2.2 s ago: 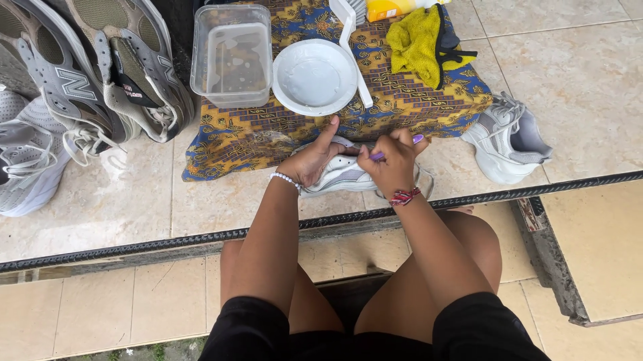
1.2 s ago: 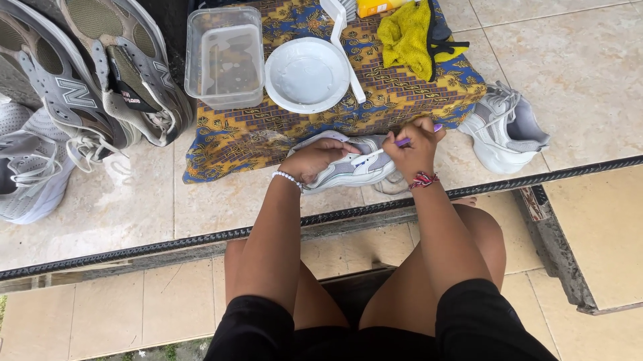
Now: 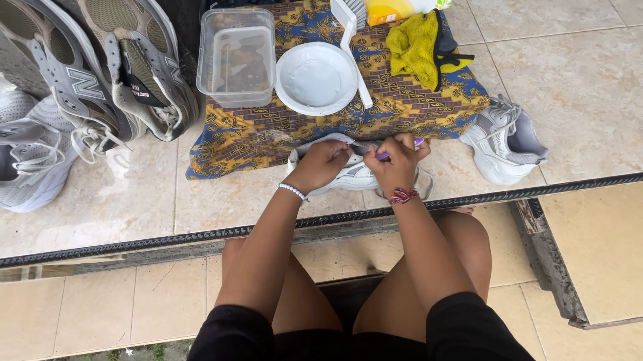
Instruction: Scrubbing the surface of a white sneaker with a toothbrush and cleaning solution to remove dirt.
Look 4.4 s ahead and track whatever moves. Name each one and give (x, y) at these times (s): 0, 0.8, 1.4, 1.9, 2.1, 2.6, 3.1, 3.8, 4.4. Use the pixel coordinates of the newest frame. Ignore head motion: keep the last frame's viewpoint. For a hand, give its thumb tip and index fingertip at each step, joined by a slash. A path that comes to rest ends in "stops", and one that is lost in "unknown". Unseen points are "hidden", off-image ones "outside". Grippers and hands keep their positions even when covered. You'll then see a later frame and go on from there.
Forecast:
purple and white toothbrush: (380, 156) (378, 144) (343, 110) (285, 71) (278, 76) (283, 85) (348, 157) (369, 149) (369, 152)
left hand: (347, 153)/(354, 154) (328, 183)/(299, 144) (334, 175)/(309, 149) (333, 174)/(325, 152) (330, 177)/(329, 148) (304, 149)/(311, 140) (307, 150)/(318, 142) (302, 156)/(317, 156) (337, 173)/(323, 157)
right hand: (369, 145)/(382, 157) (365, 160)/(380, 145) (355, 118)/(344, 105) (292, 76)/(282, 69) (278, 75)/(275, 77) (307, 85)/(294, 91) (353, 148)/(363, 150) (386, 124)/(396, 143) (386, 133)/(395, 146)

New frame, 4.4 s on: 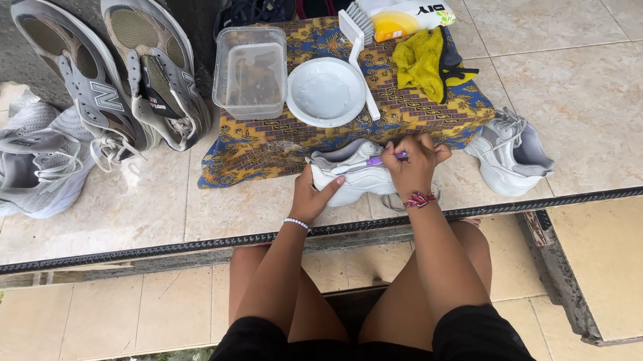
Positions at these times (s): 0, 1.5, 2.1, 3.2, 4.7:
purple and white toothbrush: (372, 161) (349, 183) (372, 165) (360, 171) (337, 172)
left hand: (341, 182)/(328, 166) (342, 182)/(330, 168) (344, 179)/(329, 171) (345, 168)/(331, 169) (313, 162)/(323, 175)
right hand: (388, 143)/(398, 156) (356, 169)/(372, 170) (383, 149)/(400, 164) (375, 194)/(356, 163) (344, 190)/(335, 171)

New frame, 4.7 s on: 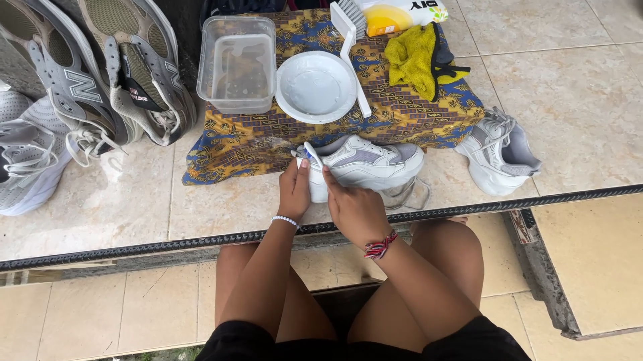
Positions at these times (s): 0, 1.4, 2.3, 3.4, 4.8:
purple and white toothbrush: (325, 172) (327, 180) (327, 178) (337, 180) (327, 170)
right hand: (332, 191)/(324, 171) (333, 202)/(327, 178) (334, 203)/(327, 176) (345, 203)/(337, 180) (332, 190)/(326, 165)

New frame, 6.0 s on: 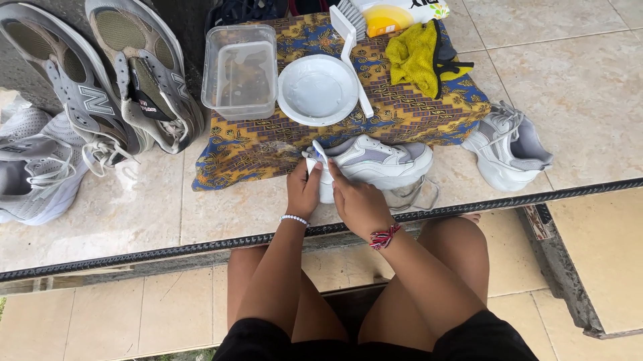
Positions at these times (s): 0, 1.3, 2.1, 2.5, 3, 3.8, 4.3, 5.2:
purple and white toothbrush: (331, 168) (346, 188) (344, 182) (336, 184) (330, 195) (335, 173) (329, 188) (320, 184)
left hand: (319, 164)/(321, 172) (314, 169)/(319, 163) (313, 159)/(322, 151) (309, 159)/(322, 154) (304, 161)/(316, 172) (306, 161)/(319, 171) (303, 159)/(315, 174) (304, 161)/(314, 177)
right hand: (339, 188)/(330, 163) (357, 208)/(346, 185) (354, 203)/(343, 181) (349, 208)/(336, 183) (342, 216)/(330, 191) (342, 195)/(334, 166) (339, 209)/(327, 182) (330, 204)/(322, 172)

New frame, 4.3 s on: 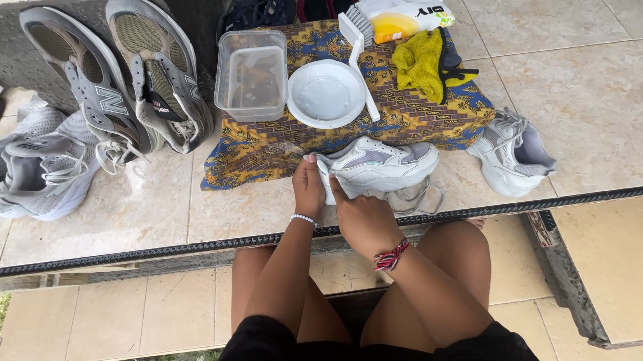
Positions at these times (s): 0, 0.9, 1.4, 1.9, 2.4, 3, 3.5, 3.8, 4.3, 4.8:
purple and white toothbrush: (336, 187) (326, 183) (326, 177) (325, 180) (330, 188) (326, 183) (331, 198) (326, 188) (347, 191) (359, 196)
left hand: (310, 158)/(321, 174) (310, 161)/(320, 176) (312, 160)/(322, 175) (311, 159)/(322, 174) (309, 161)/(322, 172) (308, 162)/(322, 175) (308, 162)/(320, 177) (308, 161)/(321, 174) (311, 161)/(323, 167) (336, 164)/(333, 171)
right hand: (344, 207)/(334, 180) (336, 202)/(328, 171) (339, 191)/(327, 163) (335, 197)/(326, 172) (343, 210)/(332, 177) (336, 200)/(330, 168) (344, 223)/(333, 191) (336, 210)/(329, 175) (355, 216)/(346, 183) (368, 219)/(357, 189)

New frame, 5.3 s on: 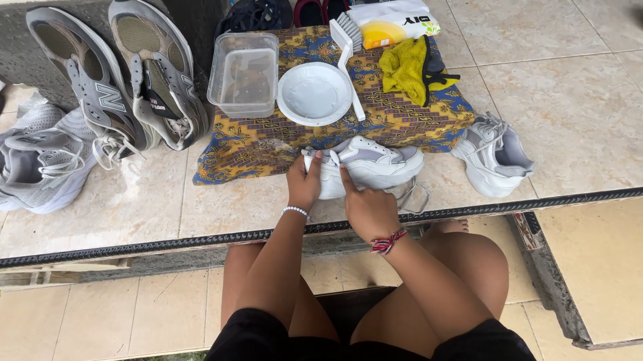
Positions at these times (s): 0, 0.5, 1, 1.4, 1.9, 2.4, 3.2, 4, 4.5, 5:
purple and white toothbrush: (345, 176) (342, 176) (342, 179) (334, 170) (328, 177) (328, 169) (343, 183) (329, 199) (345, 182) (359, 177)
left hand: (318, 156)/(317, 168) (315, 154)/(316, 171) (308, 153)/(314, 172) (305, 151)/(315, 171) (303, 149)/(316, 169) (302, 151)/(314, 169) (306, 152)/(314, 172) (301, 151)/(312, 171) (299, 151)/(314, 169) (345, 183)/(319, 159)
right hand: (351, 196)/(344, 168) (348, 197)/(341, 172) (351, 193)/(338, 172) (342, 186)/(332, 163) (335, 194)/(329, 166) (332, 187)/(329, 156) (349, 208)/(340, 181) (340, 221)/(327, 192) (355, 195)/(341, 173) (374, 180)/(358, 173)

